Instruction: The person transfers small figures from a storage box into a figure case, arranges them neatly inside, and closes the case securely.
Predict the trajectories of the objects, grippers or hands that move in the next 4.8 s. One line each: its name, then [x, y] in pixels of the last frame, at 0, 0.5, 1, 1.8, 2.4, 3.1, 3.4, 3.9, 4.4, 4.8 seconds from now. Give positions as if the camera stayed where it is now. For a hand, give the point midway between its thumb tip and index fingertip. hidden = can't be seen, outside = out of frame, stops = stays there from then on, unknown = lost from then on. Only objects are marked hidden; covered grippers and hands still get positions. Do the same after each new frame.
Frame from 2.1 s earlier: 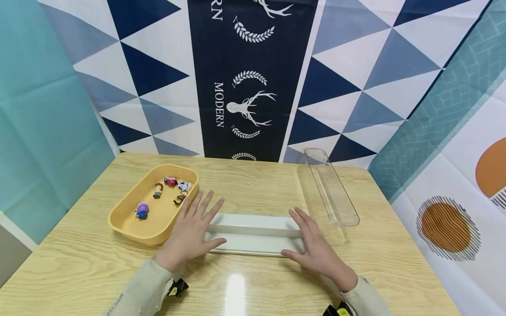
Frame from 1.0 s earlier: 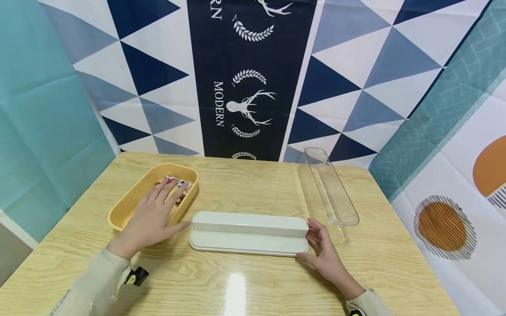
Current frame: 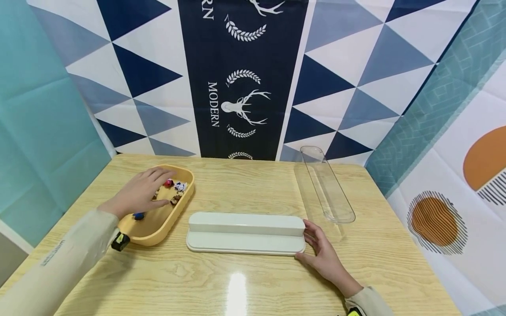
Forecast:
brown and gold figurine: [176, 199] [176, 199] [176, 199] [175, 198] [173, 188] [169, 172] [172, 169] [184, 166] [201, 175] [212, 185]
left hand: [180, 187] [183, 190] [186, 195] [186, 199] [182, 191] [182, 171] [186, 171] [196, 170] [212, 175] [223, 183]

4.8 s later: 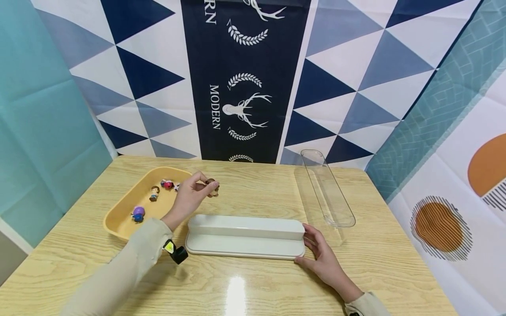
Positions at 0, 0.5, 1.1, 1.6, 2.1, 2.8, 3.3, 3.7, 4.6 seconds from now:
brown and gold figurine: [212, 186] [224, 195] [238, 204] [252, 215] [267, 224] [283, 235] [285, 238] [285, 241] [284, 242]
left hand: [223, 185] [236, 194] [249, 205] [264, 216] [280, 226] [296, 235] [297, 240] [297, 243] [278, 240]

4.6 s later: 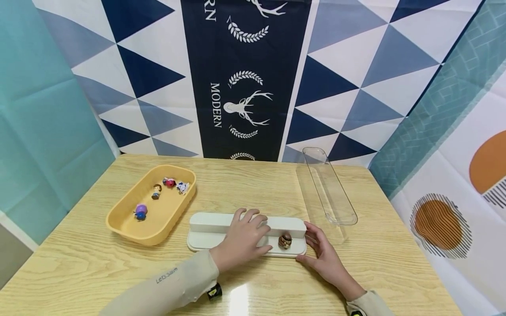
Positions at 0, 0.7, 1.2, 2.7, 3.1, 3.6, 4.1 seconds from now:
left hand: [278, 239] [252, 223] [228, 208] [191, 188] [192, 186] [194, 189] [197, 189]

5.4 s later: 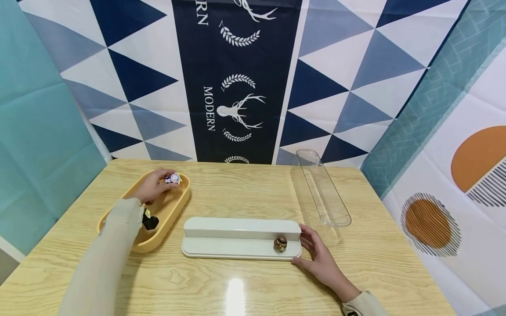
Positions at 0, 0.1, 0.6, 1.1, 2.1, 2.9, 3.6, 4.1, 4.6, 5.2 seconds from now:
white and blue figurine: [173, 179] [172, 175] [175, 163] [186, 165] [223, 199] [244, 229] [257, 240] [261, 243] [256, 242] [252, 243]
left hand: [185, 179] [184, 174] [186, 161] [196, 165] [235, 200] [257, 233] [268, 244] [273, 247] [269, 247] [265, 246]

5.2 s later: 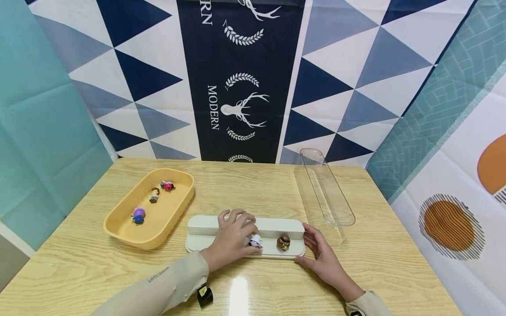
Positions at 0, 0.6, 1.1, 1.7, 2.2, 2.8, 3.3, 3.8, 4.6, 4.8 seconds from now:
left hand: [268, 244] [267, 240] [251, 231] [221, 215] [204, 200] [186, 184] [179, 176] [178, 179] [180, 188] [179, 188]

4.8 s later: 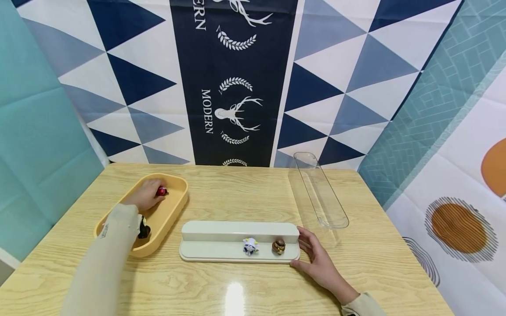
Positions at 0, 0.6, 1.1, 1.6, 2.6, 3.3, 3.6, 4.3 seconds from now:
red and black figurine: [161, 191] [161, 188] [166, 178] [174, 177] [187, 191] [201, 207] [207, 213] [217, 230]
left hand: [173, 192] [174, 190] [176, 181] [183, 179] [204, 198] [217, 213] [224, 221] [234, 232]

